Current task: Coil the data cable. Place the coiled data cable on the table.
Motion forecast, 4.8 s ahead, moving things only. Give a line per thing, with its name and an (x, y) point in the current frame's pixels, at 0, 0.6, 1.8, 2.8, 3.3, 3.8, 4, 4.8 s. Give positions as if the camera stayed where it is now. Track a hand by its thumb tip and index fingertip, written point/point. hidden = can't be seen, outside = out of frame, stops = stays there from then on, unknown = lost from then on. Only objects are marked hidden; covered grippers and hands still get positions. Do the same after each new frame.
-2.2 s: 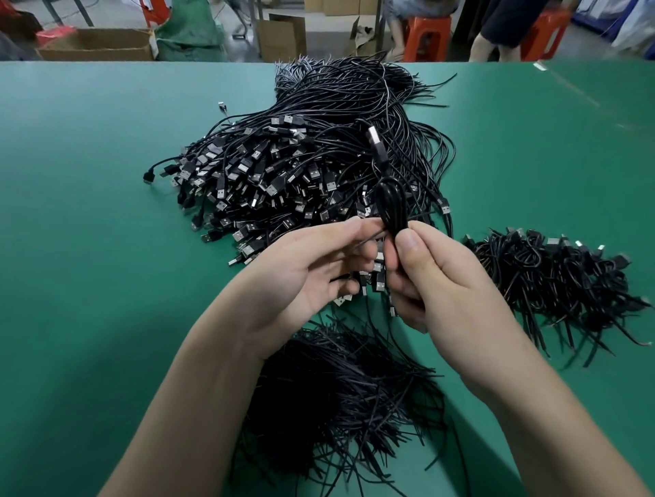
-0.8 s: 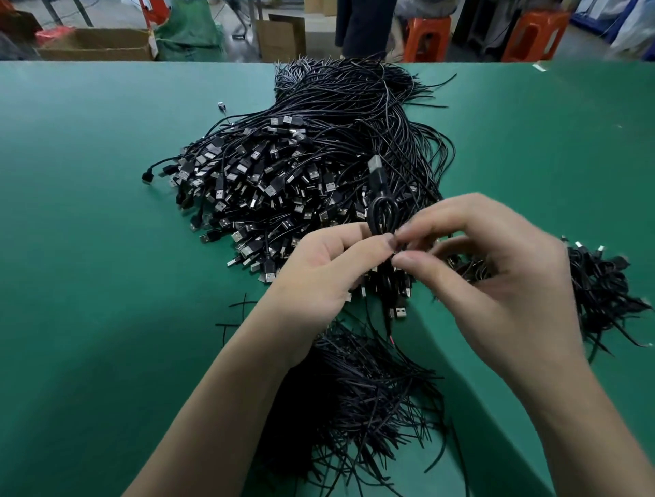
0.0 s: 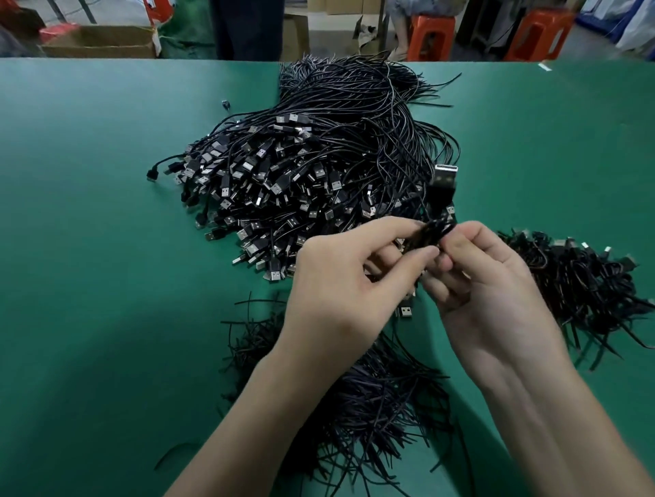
black USB data cable: (423, 238) (418, 240) (425, 239) (413, 242) (418, 254) (445, 258) (488, 259) hidden
left hand: (421, 255)/(428, 246) (426, 260)/(409, 208) (419, 258)/(429, 218) (419, 259)/(407, 217) (408, 254)/(428, 236) (390, 254)/(424, 238) (338, 212)/(362, 189) (359, 244)/(349, 239)
right hand: (443, 230)/(450, 247) (433, 223)/(448, 246) (438, 228)/(427, 231) (424, 223)/(438, 253) (431, 237)/(446, 250) (443, 223)/(419, 228) (485, 223)/(481, 229) (460, 219)/(406, 243)

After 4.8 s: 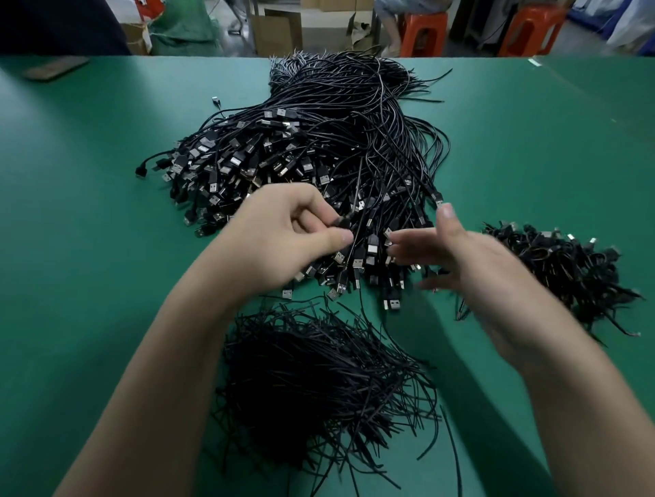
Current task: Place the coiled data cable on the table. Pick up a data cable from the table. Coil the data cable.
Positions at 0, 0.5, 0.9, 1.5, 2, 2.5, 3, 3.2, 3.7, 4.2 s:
black USB data cable: (348, 217) (432, 329) (393, 248) (523, 237) (420, 272) (517, 180) (447, 288) (519, 180) (392, 264) (399, 312)
left hand: (345, 238)/(335, 232) (439, 356)/(412, 336) (362, 240)/(396, 238) (427, 283)/(437, 317) (361, 168)/(340, 218) (419, 265)/(401, 291) (389, 254)/(419, 269) (419, 276)/(405, 297) (383, 235)/(359, 245) (382, 251)/(390, 257)
right hand: (442, 210)/(391, 235) (429, 215)/(416, 231) (384, 227)/(403, 291) (563, 145)/(537, 164) (419, 209)/(373, 310) (479, 182)/(433, 198) (465, 181)/(430, 203) (487, 176)/(436, 202) (375, 265)/(356, 315) (372, 274)/(341, 312)

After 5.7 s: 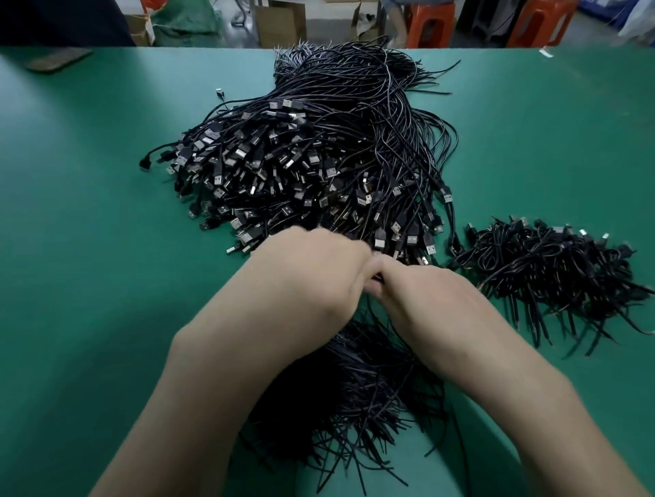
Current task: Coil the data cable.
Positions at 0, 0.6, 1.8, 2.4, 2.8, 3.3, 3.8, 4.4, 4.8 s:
black USB data cable: (377, 277) (407, 269) (405, 223) (398, 229) (385, 215) (410, 209) (419, 203) (393, 212) (404, 210)
black twist tie: hidden hidden hidden hidden hidden hidden (370, 287) (378, 214) (386, 224)
left hand: (374, 254)/(361, 279) (384, 246)/(360, 282) (381, 217)/(389, 266) (388, 207)/(399, 250) (378, 200)/(397, 214) (361, 336)/(352, 335) (376, 265)/(375, 275) (377, 207)/(387, 240) (366, 231)/(401, 217)
right hand: (368, 272)/(372, 283) (381, 283)/(386, 276) (391, 227)/(390, 272) (399, 212)/(385, 267) (383, 221)/(373, 259) (408, 216)/(409, 261) (416, 210)/(414, 254) (394, 218)/(393, 261) (403, 214)/(399, 260)

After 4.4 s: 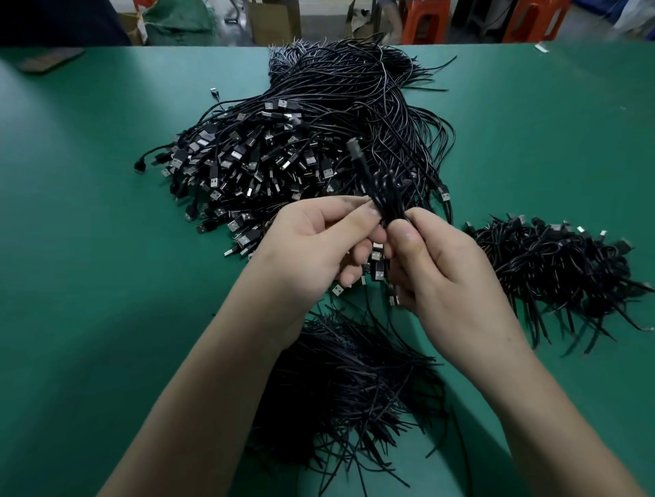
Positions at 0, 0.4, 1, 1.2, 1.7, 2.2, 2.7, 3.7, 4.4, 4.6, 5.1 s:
black USB data cable: (392, 215) (403, 213) (397, 215) (401, 225) (395, 235) (380, 224) (393, 222) (393, 227) (416, 223) (412, 241) (402, 235)
black twist tie: (377, 217) (385, 228) (412, 231) (422, 240) (408, 227) (392, 232) hidden hidden hidden hidden hidden
left hand: (375, 210)/(386, 244) (365, 234)/(400, 220) (390, 227)/(396, 229) (395, 231)/(397, 242) (394, 212)/(404, 246) (384, 224)/(400, 253) (390, 220)/(392, 256) (394, 240)/(365, 204) (399, 236)/(422, 228) (390, 218)/(415, 230) (385, 240)/(413, 210)
right hand: (393, 222)/(392, 264) (402, 217)/(399, 263) (391, 225)/(399, 275) (398, 244)/(409, 294) (393, 236)/(381, 280) (395, 236)/(402, 231) (409, 218)/(416, 225) (404, 222)/(410, 232) (429, 221)/(421, 228) (419, 218)/(418, 226) (404, 238)/(402, 226)

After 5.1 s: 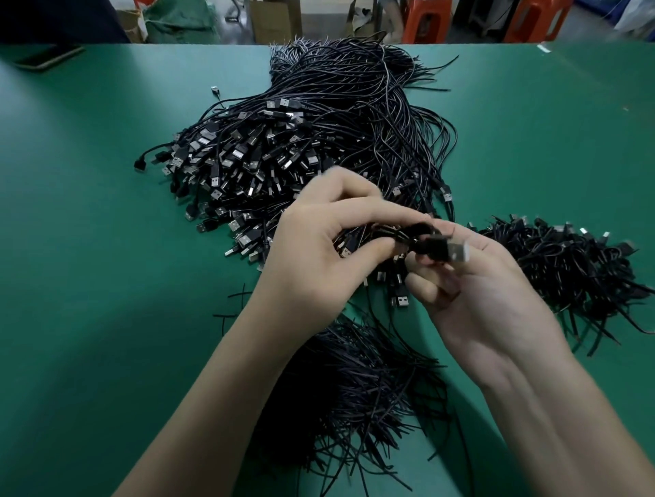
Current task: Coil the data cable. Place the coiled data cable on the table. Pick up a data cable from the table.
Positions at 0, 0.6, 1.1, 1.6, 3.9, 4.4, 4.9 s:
black USB data cable: (406, 236) (416, 226) (428, 250) (487, 239) hidden hidden hidden
black USB data cable: hidden hidden hidden hidden (439, 241) (420, 241) (519, 233)
left hand: (388, 241)/(417, 211) (408, 248)/(414, 199) (395, 236)/(418, 227) (368, 226)/(384, 212) unknown
right hand: (407, 239)/(406, 226) (414, 233)/(427, 242) (417, 239)/(424, 248) (465, 237)/(463, 227) (407, 300)/(358, 288) (411, 226)/(460, 303) (537, 149)/(488, 149)

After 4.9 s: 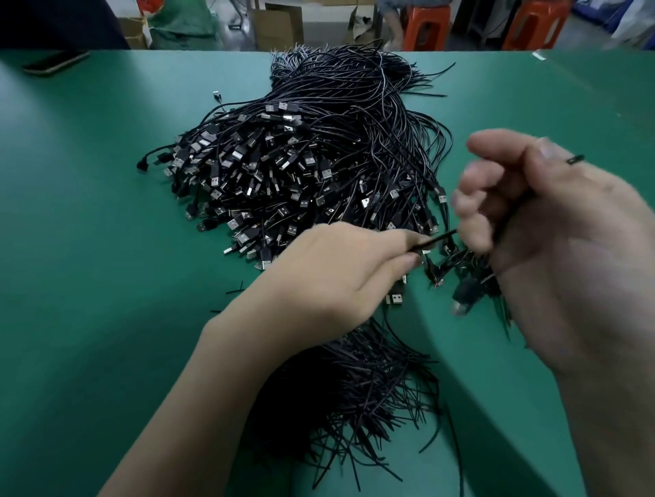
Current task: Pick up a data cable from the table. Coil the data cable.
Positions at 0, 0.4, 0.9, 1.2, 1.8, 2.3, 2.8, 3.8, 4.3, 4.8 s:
black USB data cable: (501, 227) (528, 214) (402, 287) (468, 287) (448, 325) (404, 228) (402, 254) (374, 236) (393, 243) (369, 291)
left hand: (416, 252)/(425, 254) (390, 233)/(398, 262) (388, 201)/(382, 222) (391, 250)/(430, 267) (387, 212)/(421, 231) (385, 244)/(369, 258) (381, 239)/(409, 237) (350, 192)/(354, 207) (405, 214)/(391, 202) (380, 258)/(351, 313)
right hand: (516, 147)/(470, 147) (589, 153)/(541, 121) (386, 186)/(369, 261) unknown

